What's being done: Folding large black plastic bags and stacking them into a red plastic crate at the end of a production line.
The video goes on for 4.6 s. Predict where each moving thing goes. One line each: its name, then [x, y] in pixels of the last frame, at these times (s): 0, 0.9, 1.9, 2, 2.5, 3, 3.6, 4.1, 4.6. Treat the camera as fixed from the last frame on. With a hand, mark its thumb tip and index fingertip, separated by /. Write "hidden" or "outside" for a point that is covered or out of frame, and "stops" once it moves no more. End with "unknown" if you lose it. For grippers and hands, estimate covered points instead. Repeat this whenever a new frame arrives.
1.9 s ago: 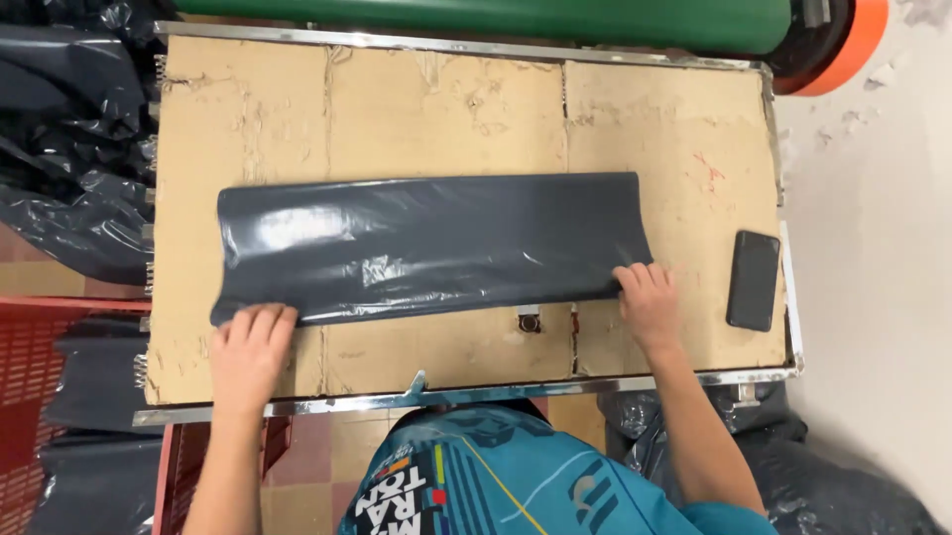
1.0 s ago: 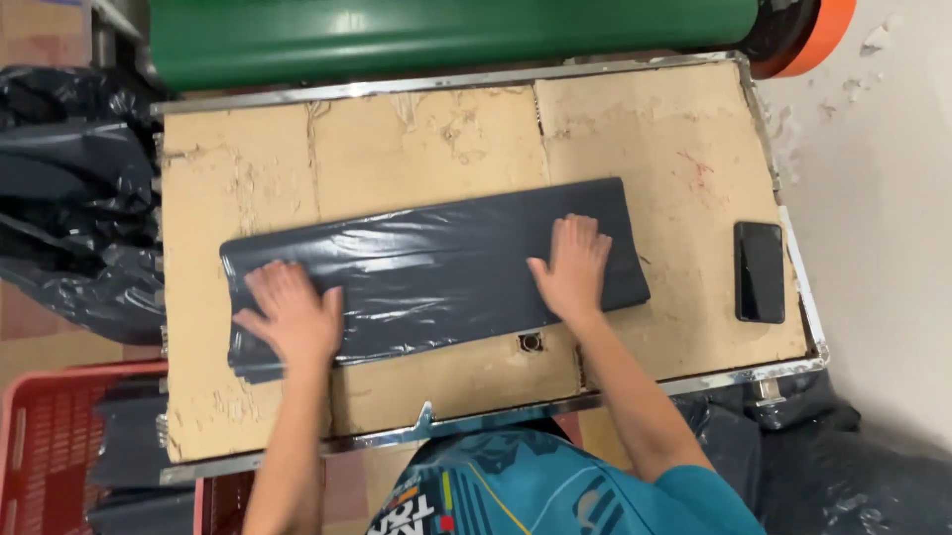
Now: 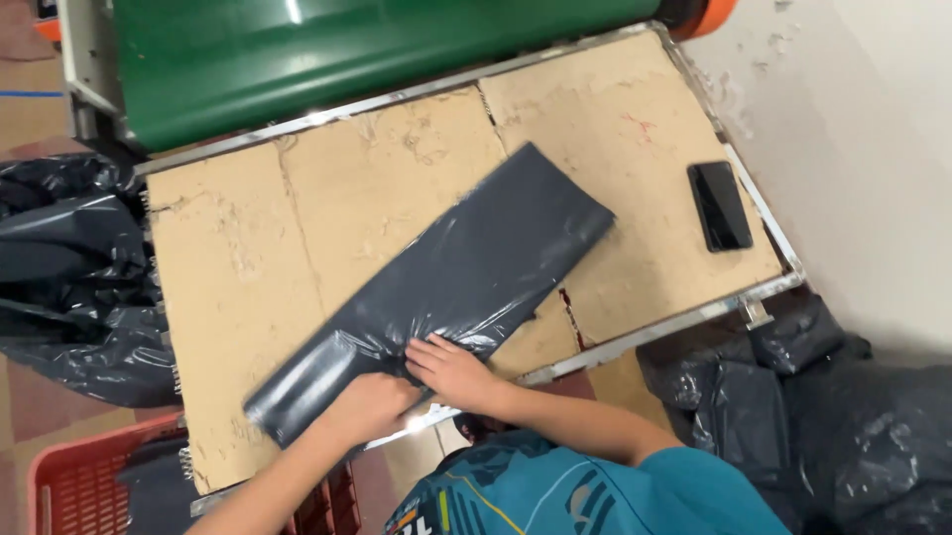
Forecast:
black plastic bag: [439, 297] [512, 278] [516, 297] [492, 321] outside outside outside outside outside
left hand: [409, 409]/[397, 403] [423, 304]/[422, 311] [494, 296]/[485, 284] [456, 359]/[439, 346] outside outside outside outside outside
right hand: [422, 398]/[409, 363] [533, 344]/[535, 345] [559, 258]/[556, 235] [529, 265]/[516, 247] [284, 468]/[260, 451] [219, 426]/[215, 426] [213, 415]/[225, 425] [218, 409]/[230, 415] [215, 430]/[218, 435]

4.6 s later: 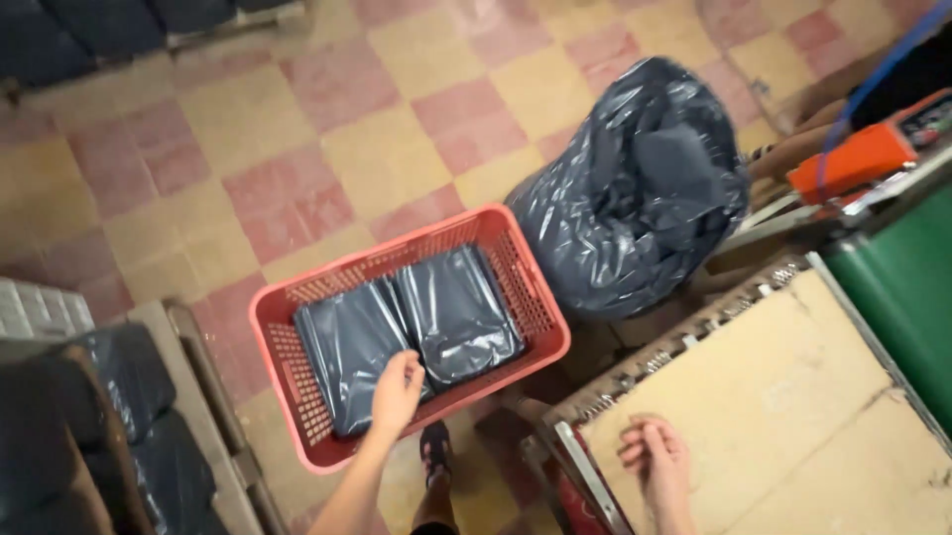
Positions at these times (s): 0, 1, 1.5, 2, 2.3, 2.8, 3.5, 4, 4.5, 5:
left hand: [420, 371]/[419, 357] outside outside outside/[792, 527] outside/[797, 527] outside/[797, 530] outside/[796, 532] [800, 534]/[793, 525] outside outside

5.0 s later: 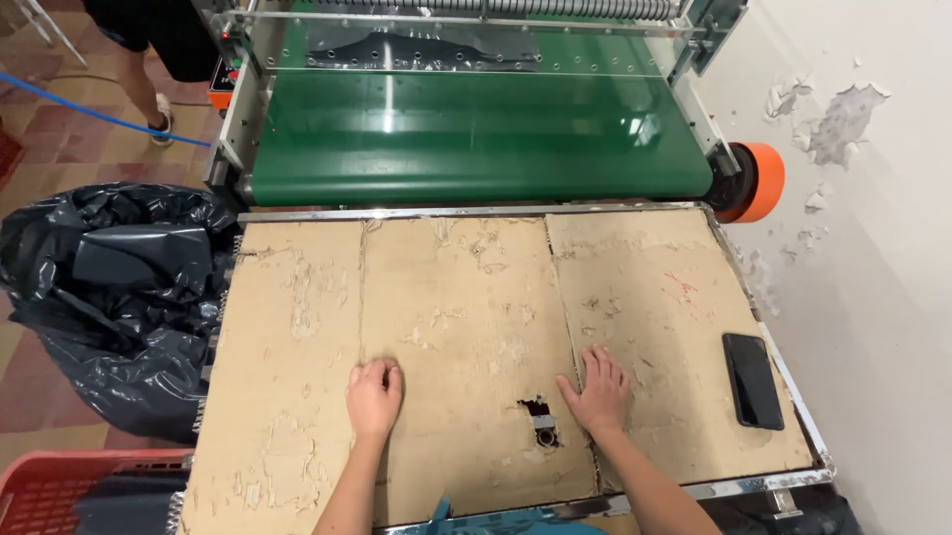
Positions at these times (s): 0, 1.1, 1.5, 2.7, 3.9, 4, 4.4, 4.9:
black plastic bag: [422, 37] [422, 37] [422, 37] [504, 459] [455, 313] [450, 311] [426, 359] [438, 341]
left hand: [396, 370]/[396, 371] [431, 255]/[428, 261] [415, 207]/[425, 219] unknown
right hand: [559, 376]/[584, 352] [562, 382]/[581, 353] [561, 382]/[580, 352] outside/[687, 529] unknown

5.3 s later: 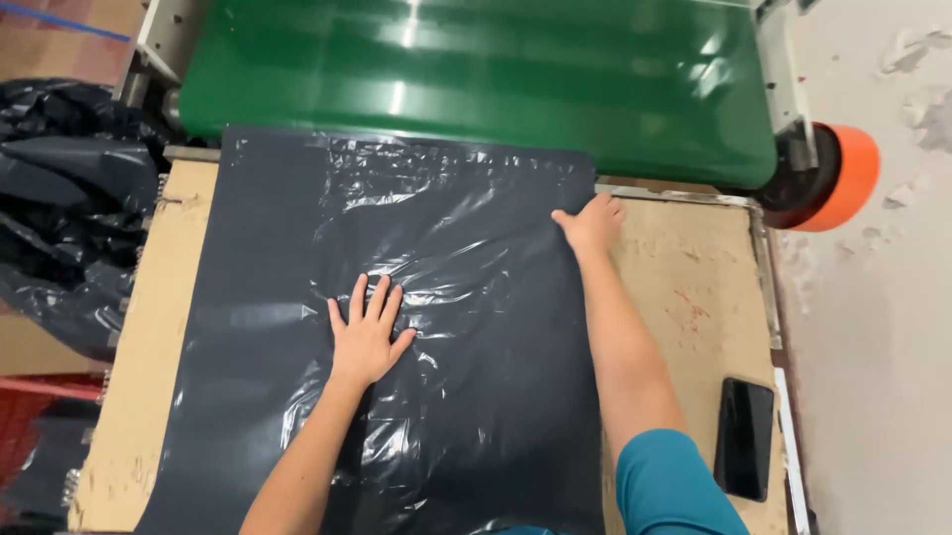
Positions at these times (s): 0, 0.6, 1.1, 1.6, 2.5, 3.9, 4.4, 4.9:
black plastic bag: [390, 334] [395, 331] [366, 379] [371, 396] [339, 438] [373, 398] [297, 427] [348, 444]
left hand: [413, 330]/[399, 289] [364, 289]/[353, 255] [190, 319]/[197, 324] [285, 280]/[272, 246] [160, 504]/[177, 481] [328, 417]/[301, 357] [250, 521]/[242, 481] outside
right hand: [554, 212]/[600, 200] [570, 242]/[608, 218] [575, 332]/[566, 331] [519, 305]/[514, 270] [577, 480]/[566, 477] [447, 385]/[473, 342] unknown

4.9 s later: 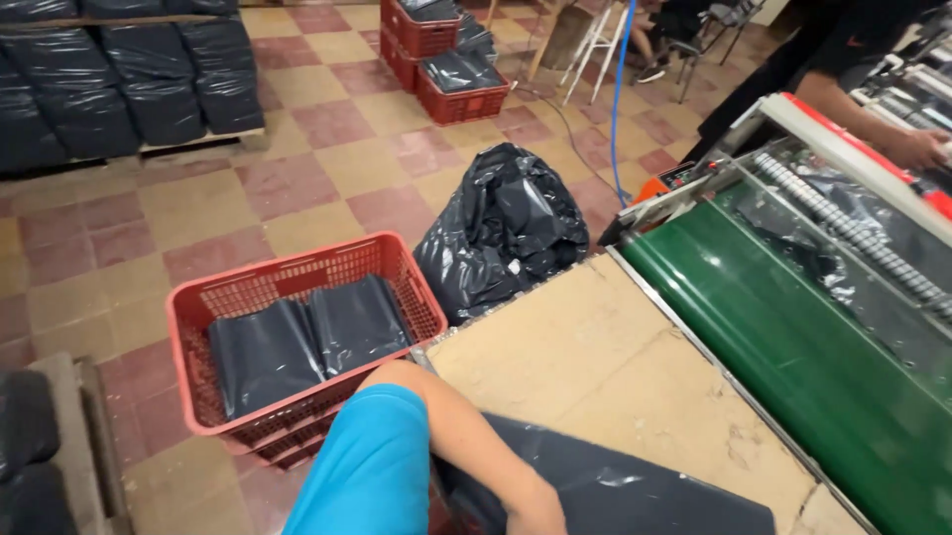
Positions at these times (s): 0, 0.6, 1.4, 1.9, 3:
black plastic bag: [610, 487] outside outside outside [349, 322]
left hand: [578, 505]/[564, 483] [605, 475]/[592, 486] [687, 526]/[683, 491] [595, 518]/[588, 497] [316, 319]/[314, 321]
right hand: outside/[531, 504] outside outside outside [494, 374]/[491, 374]

